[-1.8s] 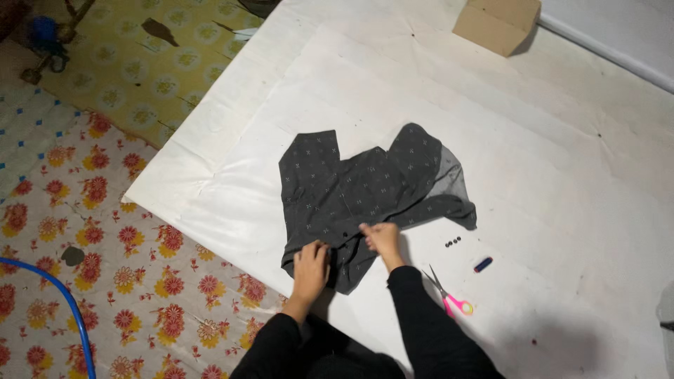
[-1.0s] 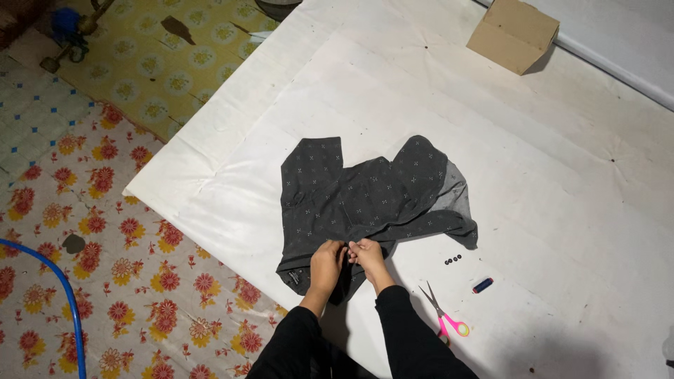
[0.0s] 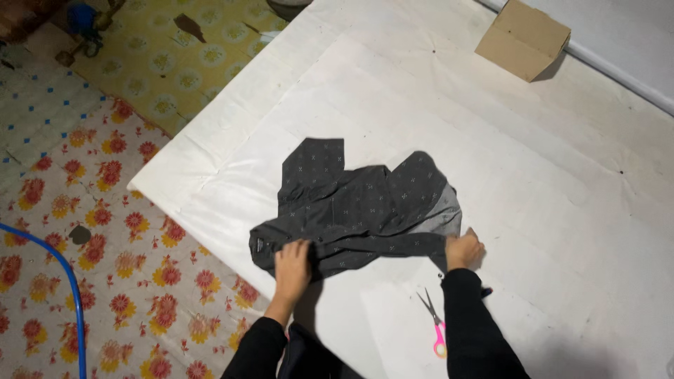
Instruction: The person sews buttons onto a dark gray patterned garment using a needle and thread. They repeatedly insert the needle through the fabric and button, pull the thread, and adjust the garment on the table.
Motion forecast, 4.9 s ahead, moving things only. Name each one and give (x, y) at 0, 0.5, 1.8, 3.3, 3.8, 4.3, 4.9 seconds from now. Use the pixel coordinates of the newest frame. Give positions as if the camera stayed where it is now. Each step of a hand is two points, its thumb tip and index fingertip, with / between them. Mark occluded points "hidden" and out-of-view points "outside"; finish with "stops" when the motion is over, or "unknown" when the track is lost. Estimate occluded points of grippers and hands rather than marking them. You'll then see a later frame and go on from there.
dark gray patterned shirt: (356, 214) (358, 209) (367, 216) (367, 215) (369, 221) (367, 229) (367, 229)
sewing needle with dark thread: hidden hidden hidden hidden (480, 305) (508, 326) (483, 318)
left hand: (304, 258)/(308, 238) (358, 203)/(356, 201) (306, 286)/(312, 279) (317, 254)/(317, 246) (362, 301)/(364, 274) (397, 336)/(399, 332) (374, 331)/(368, 331)
right hand: (451, 236)/(464, 234) (473, 228)/(476, 232) (452, 206)/(449, 202) (463, 203)/(459, 197) (466, 286)/(462, 284) (491, 303)/(485, 297) (460, 292)/(472, 291)

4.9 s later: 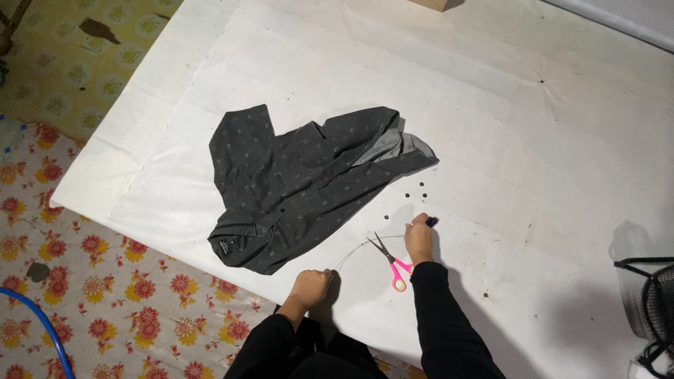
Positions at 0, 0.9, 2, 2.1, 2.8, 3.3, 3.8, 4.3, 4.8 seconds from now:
dark gray patterned shirt: (305, 184) (311, 179) (304, 168) (305, 168) (304, 168) (305, 169) (303, 173) stops
sewing needle with dark thread: (406, 231) (382, 228) stops
small black button: (386, 217) (384, 210) (320, 189) (320, 189) (315, 192) (316, 197) stops
left hand: (331, 278)/(327, 279) (303, 221)/(304, 218) (304, 188)/(303, 187) (304, 187)/(304, 187) (305, 189)/(305, 190) (302, 200)/(307, 195) (305, 200)/(305, 199) (304, 203)/(303, 201) (280, 192)/(284, 196)
right hand: (406, 224)/(417, 219) (382, 209)/(386, 208) (318, 188)/(319, 188) (319, 188)/(319, 187) (317, 192)/(318, 191) (319, 191)/(318, 198) (320, 200)/(318, 202) stops

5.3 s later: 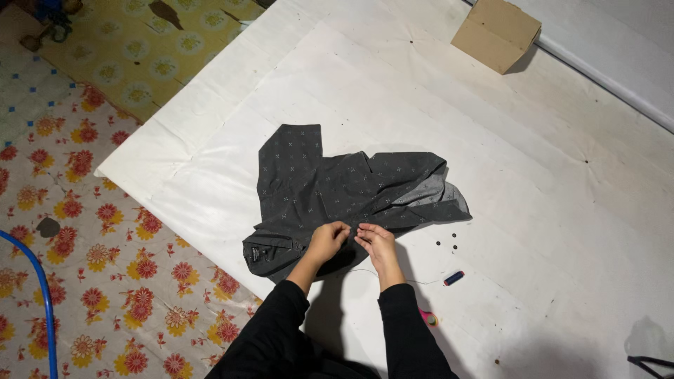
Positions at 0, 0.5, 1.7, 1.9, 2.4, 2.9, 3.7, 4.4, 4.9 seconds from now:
dark gray patterned shirt: (345, 198) (342, 197) (344, 197) (344, 197) (344, 205) (346, 204) (351, 217) (336, 274) (331, 276)
sewing needle with dark thread: (428, 282) (428, 282) (428, 282) (428, 282) (423, 281) (421, 279) (383, 226) (373, 277) (375, 293)
small black button: (353, 228) (350, 227) (353, 229) (345, 229) (339, 233) (342, 236) (366, 251) (363, 278) (365, 293)
left hand: (349, 232)/(349, 228) (347, 228)/(350, 226) (352, 229)/(353, 227) (346, 225)/(346, 225) (344, 229)/(340, 229) (345, 235)/(343, 235) (362, 256)/(364, 250) (355, 281)/(364, 274) (355, 294)/(366, 287)
right hand: (363, 230)/(360, 225) (361, 227)/(359, 226) (358, 230)/(356, 230) (363, 239)/(360, 238) (425, 281)/(424, 290) (418, 278)/(419, 281) (390, 230)/(387, 227) (381, 281)/(378, 279) (384, 302)/(380, 300)

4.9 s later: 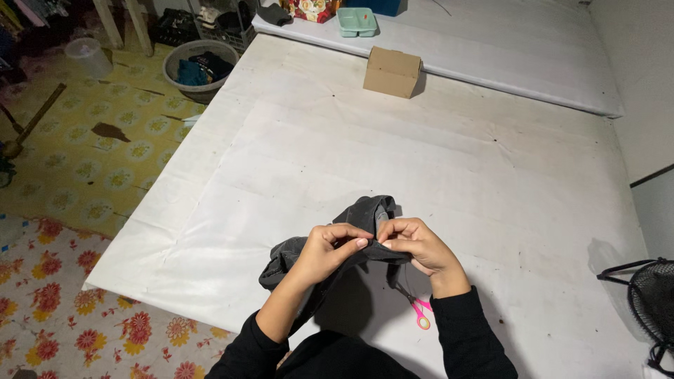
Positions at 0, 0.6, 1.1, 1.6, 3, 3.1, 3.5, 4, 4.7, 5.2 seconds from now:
dark gray patterned shirt: (342, 240) (332, 230) (333, 230) (338, 234) (333, 234) (333, 233) (331, 232) (334, 231) stops
sewing needle with dark thread: (377, 241) (374, 239) (371, 240) (356, 241) (349, 235) (350, 233) (349, 233) (347, 238) (342, 240) (336, 238)
small black button: (371, 240) hidden hidden hidden (347, 234) (347, 233) (348, 233) hidden hidden hidden
left hand: (364, 242)/(369, 237) (363, 250)/(368, 240) (362, 251)/(365, 243) (357, 244)/(353, 230) (342, 236)/(344, 228) (343, 238)/(343, 229) (344, 239)/(344, 230) (343, 241)/(343, 232) (336, 241)/(334, 228) (335, 243)/(328, 230)
right hand: (386, 245)/(383, 245) (382, 245)/(382, 246) (376, 246)/(373, 239) (366, 248)/(360, 241) (357, 240)/(355, 238) (357, 241)/(354, 239) (355, 240)/(354, 240) (352, 246)/(351, 227) (344, 247)/(341, 237) (339, 243)/(340, 237)

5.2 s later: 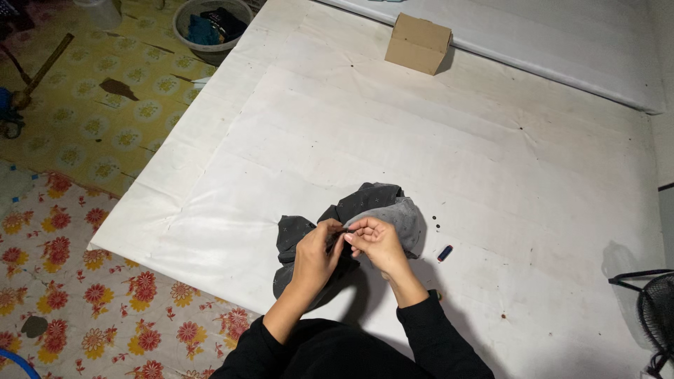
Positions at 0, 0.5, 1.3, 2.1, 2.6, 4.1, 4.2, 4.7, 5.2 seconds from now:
dark gray patterned shirt: (345, 221) (345, 221) (345, 222) (349, 237) (351, 238) (349, 235) (350, 235) (346, 235) (347, 228)
sewing needle with dark thread: (345, 234) (350, 232) (354, 234) (442, 179) (450, 169) (459, 177) (446, 175) (354, 234) (357, 240)
left hand: (344, 238)/(337, 224) (347, 242)/(339, 223) (354, 243)/(346, 225) (346, 252)/(337, 226) (346, 247)/(346, 243) (351, 255)/(356, 250) (354, 255)/(358, 252) (347, 240)/(348, 237) (349, 246)/(347, 242)
right hand: (347, 235)/(348, 229) (354, 229)/(350, 231) (356, 236)/(353, 233) (456, 171)/(453, 172) (470, 156)/(466, 162) (470, 156)/(473, 154) (449, 164)/(453, 158) (357, 231)/(355, 231) (361, 238)/(360, 239)

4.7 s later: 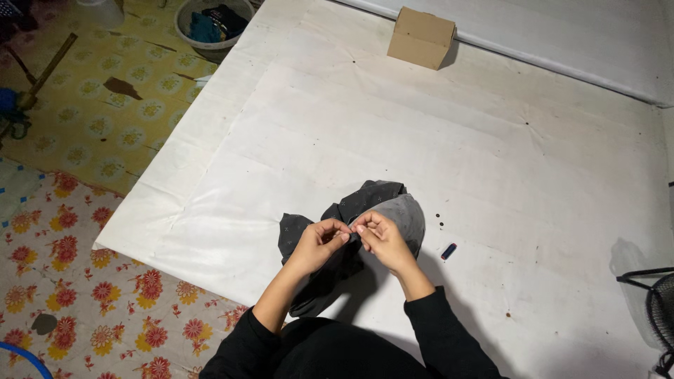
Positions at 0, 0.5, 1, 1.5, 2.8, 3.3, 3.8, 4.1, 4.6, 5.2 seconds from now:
dark gray patterned shirt: (348, 232) (348, 225) (345, 225) (345, 224) (340, 225) (336, 239) stops
sewing needle with dark thread: (355, 231) (359, 236) (362, 242) (365, 245) (376, 247) (391, 248) (388, 243) stops
small black button: (351, 236) (354, 240) (356, 244) (358, 246) (371, 249) (384, 252) (381, 247) stops
left hand: (348, 236)/(349, 234) (350, 242)/(347, 238) (350, 246)/(353, 242) (353, 248)/(356, 244) (366, 250)/(369, 247) (378, 251)/(382, 246) (375, 248)/(378, 242) stops
right hand: (358, 227)/(356, 227) (362, 234)/(362, 235) (368, 241)/(365, 243) (369, 246)/(367, 246) (381, 247)/(379, 246) (397, 245)/(394, 248) (395, 242)/(392, 243) stops

